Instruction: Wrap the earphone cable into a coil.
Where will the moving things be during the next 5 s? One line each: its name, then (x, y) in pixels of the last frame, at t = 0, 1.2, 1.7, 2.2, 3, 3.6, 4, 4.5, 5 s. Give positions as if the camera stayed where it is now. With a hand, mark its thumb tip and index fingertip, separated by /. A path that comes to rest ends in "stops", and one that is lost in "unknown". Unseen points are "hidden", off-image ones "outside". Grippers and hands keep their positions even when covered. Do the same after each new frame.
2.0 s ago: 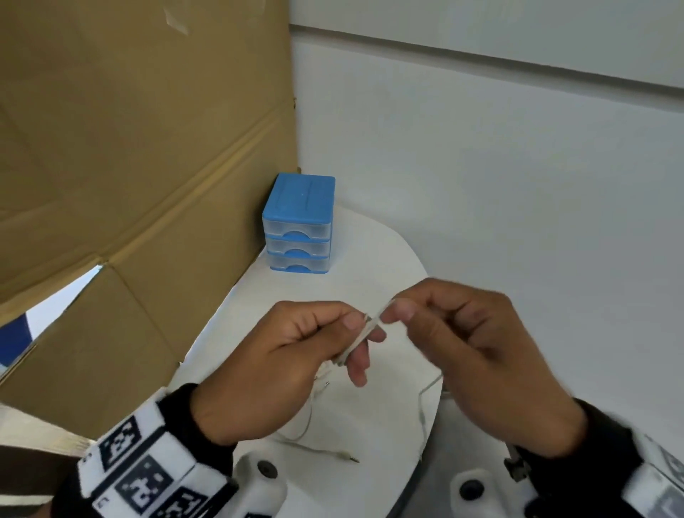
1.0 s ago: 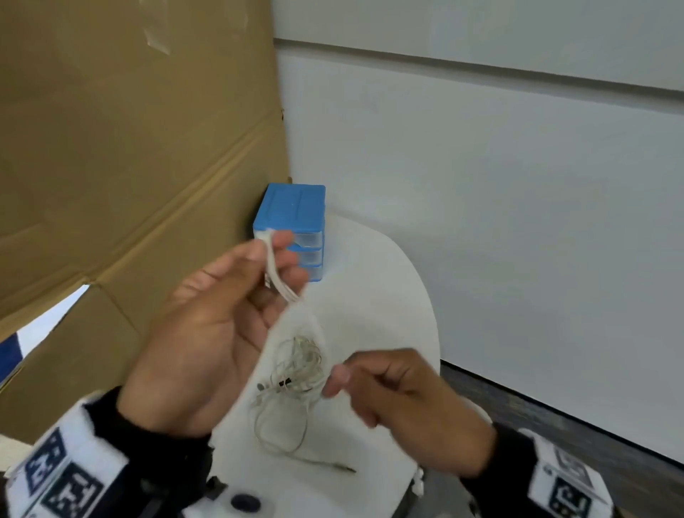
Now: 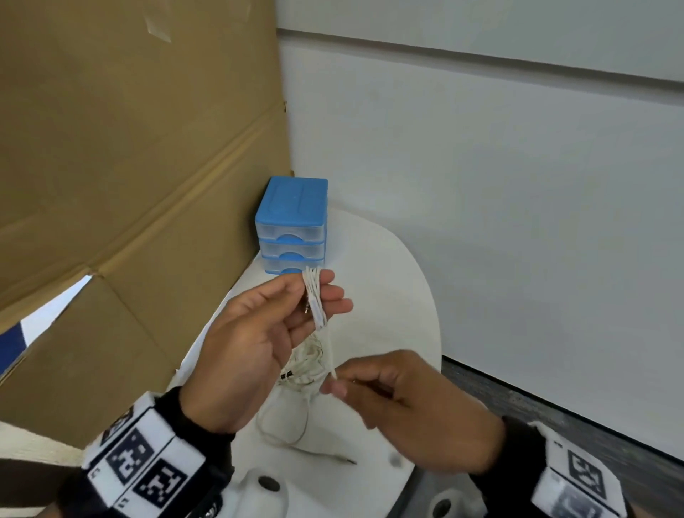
white earphones: (316, 303) (343, 329) (324, 375) (338, 390) (360, 389) (339, 431) (336, 432) (337, 435) (334, 429)
left hand: (299, 289)/(334, 284) (336, 329)/(363, 335) (314, 329)/(323, 387) (331, 329)/(328, 396) (334, 433)/(337, 408) (323, 408)/(347, 420) (332, 440)/(343, 419) (338, 448)/(343, 428) (325, 421)/(339, 399)
right hand: (332, 381)/(333, 396) (346, 343)/(345, 355) (341, 372)/(344, 369) (342, 399)/(332, 406) (372, 383)/(366, 393) (346, 426)/(346, 437) (343, 430)/(347, 432) (346, 426)/(343, 433) (343, 420)/(344, 429)

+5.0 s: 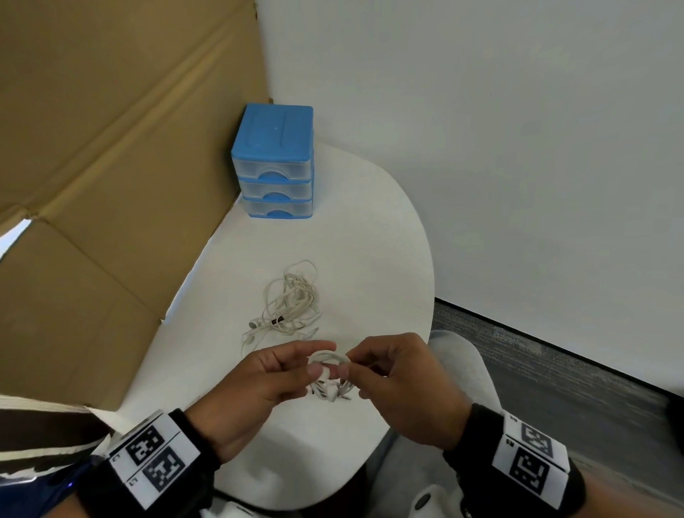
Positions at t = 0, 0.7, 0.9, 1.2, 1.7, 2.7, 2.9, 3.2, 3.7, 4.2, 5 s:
white earphones: (329, 375) (327, 354) (329, 346) (329, 358) (338, 412) (321, 313) (345, 284) (357, 277) stops
tangled bunch of white earphones: (289, 307) (289, 307) (289, 307) (289, 307) (289, 307) (289, 307) (289, 307) (289, 307) (289, 307) (290, 310) (317, 364)
left hand: (320, 369)/(333, 345) (332, 372)/(336, 363) (323, 373)/(332, 361) (335, 370)/(326, 328) (339, 406)/(349, 391) (301, 325)/(303, 317) (292, 337)/(296, 332) (298, 350)/(300, 350) (298, 349)/(293, 365) (293, 336)/(290, 351) (309, 306)/(327, 302)
right hand: (338, 365)/(340, 374) (347, 344)/(346, 348) (353, 334)/(351, 339) (350, 346)/(347, 353) (344, 386)/(342, 393) (350, 315)/(348, 324) (361, 279)/(364, 286) (373, 256)/(384, 261) (331, 338)/(320, 331) (358, 298)/(354, 305) (336, 338)/(336, 353)

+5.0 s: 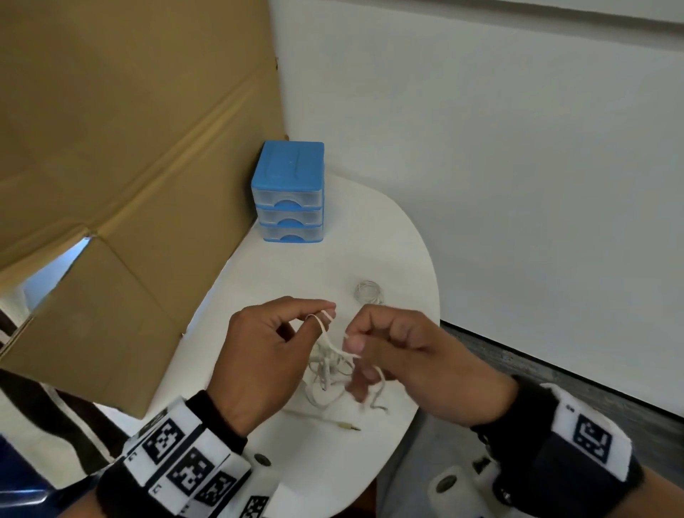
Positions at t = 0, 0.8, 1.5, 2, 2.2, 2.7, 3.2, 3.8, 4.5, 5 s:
tangled bunch of white earphones: (331, 365) (336, 368) (321, 348) (332, 356) (341, 358) (344, 361) (343, 349) (335, 332) (333, 386) (352, 366)
left hand: (323, 316)/(340, 312) (330, 331)/(354, 320) (333, 341)/(338, 335) (362, 366)/(318, 355) (358, 362)/(349, 361) (352, 359)/(333, 361) (339, 337)/(322, 339) (325, 339)/(325, 343) (347, 357)/(315, 377) (348, 385)/(332, 378)
right hand: (348, 343)/(348, 355) (316, 340)/(338, 333) (360, 306)/(355, 321) (338, 339)/(340, 304) (341, 345)/(336, 326) (356, 364)/(377, 349) (346, 323)/(371, 338) (429, 229)/(421, 267) (382, 267)/(371, 297) (401, 251)/(389, 280)

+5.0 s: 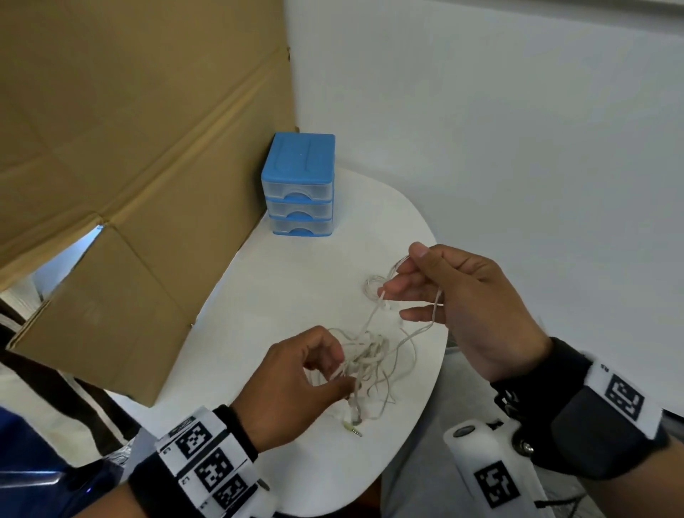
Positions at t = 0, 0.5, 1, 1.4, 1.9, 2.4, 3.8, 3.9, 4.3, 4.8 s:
tangled bunch of white earphones: (361, 361) (337, 350) (337, 365) (338, 363) (336, 348) (327, 370) (327, 338) (326, 334) (368, 358) (352, 355)
left hand: (356, 380)/(340, 372) (344, 364)/(336, 363) (330, 341)/(310, 370) (348, 383)/(336, 373) (316, 351)/(340, 343) (332, 355)/(336, 355) (293, 307)/(303, 319) (296, 311)/(306, 320) (407, 365)/(371, 324) (330, 326)/(325, 338)
right hand: (415, 245)/(401, 274) (386, 292)/(388, 310) (364, 309)/(353, 288) (358, 344)/(351, 301) (361, 347)/(355, 322) (408, 270)/(409, 282) (420, 262)/(416, 268) (431, 250)/(426, 258) (401, 255)/(399, 265) (384, 348)/(398, 344)

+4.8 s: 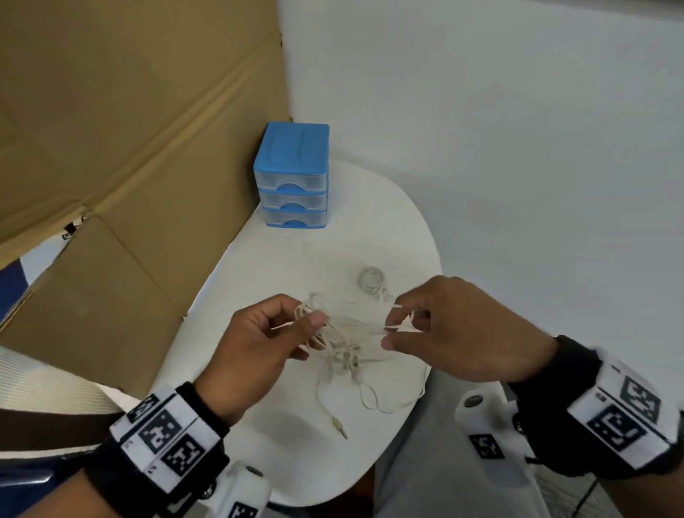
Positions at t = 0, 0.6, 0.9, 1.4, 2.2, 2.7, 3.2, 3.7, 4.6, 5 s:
tangled bunch of white earphones: (344, 347) (336, 331) (346, 332) (335, 339) (339, 337) (333, 316) (347, 337) (363, 346) (358, 350) (359, 356)
left hand: (321, 317)/(317, 330) (312, 323)/(298, 314) (378, 352)/(373, 312) (346, 351)/(326, 348) (337, 339)/(330, 344) (306, 321)/(323, 328) (320, 338)/(345, 334) (362, 360)/(356, 334) (356, 351)/(344, 362) (358, 348)/(344, 363)
right hand: (376, 339)/(391, 336) (394, 272)/(398, 287) (362, 295)/(358, 303) (393, 259)/(400, 279) (375, 304)/(384, 323) (365, 304)/(349, 306) (377, 281)/(377, 297) (385, 272)/(386, 290) (383, 281)/(380, 302) (384, 278)/(384, 300)

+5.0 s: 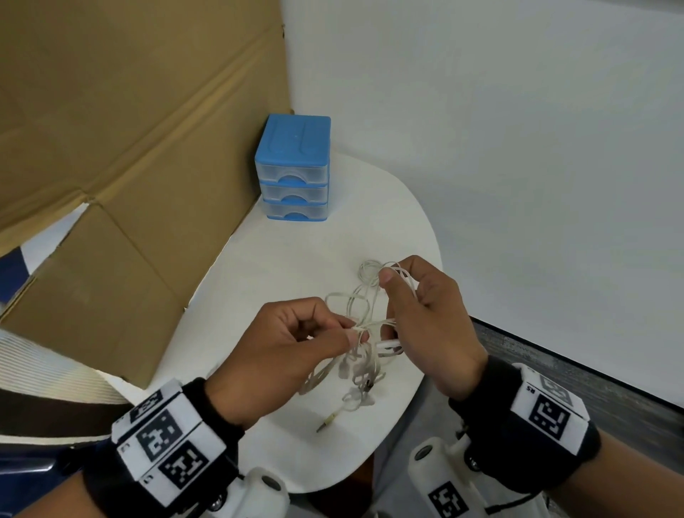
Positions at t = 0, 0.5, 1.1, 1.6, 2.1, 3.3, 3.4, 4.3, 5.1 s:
tangled bunch of white earphones: (360, 344) (358, 345) (355, 333) (344, 331) (348, 349) (419, 295) (430, 296) (456, 315) (391, 274)
left hand: (359, 336)/(345, 351) (358, 362)/(334, 344) (347, 318)/(339, 306) (315, 294)/(320, 299) (321, 296)/(326, 304) (409, 255)/(417, 253) (424, 256)/(436, 248) (453, 305)/(447, 363) (380, 309)/(387, 307)
right hand: (385, 268)/(385, 290) (380, 276)/(379, 294) (361, 285)/(369, 305) (357, 286)/(360, 312) (349, 299)/(356, 317) (429, 257)/(422, 275) (439, 261)/(433, 277) (461, 267)/(464, 284) (489, 161)/(485, 190)

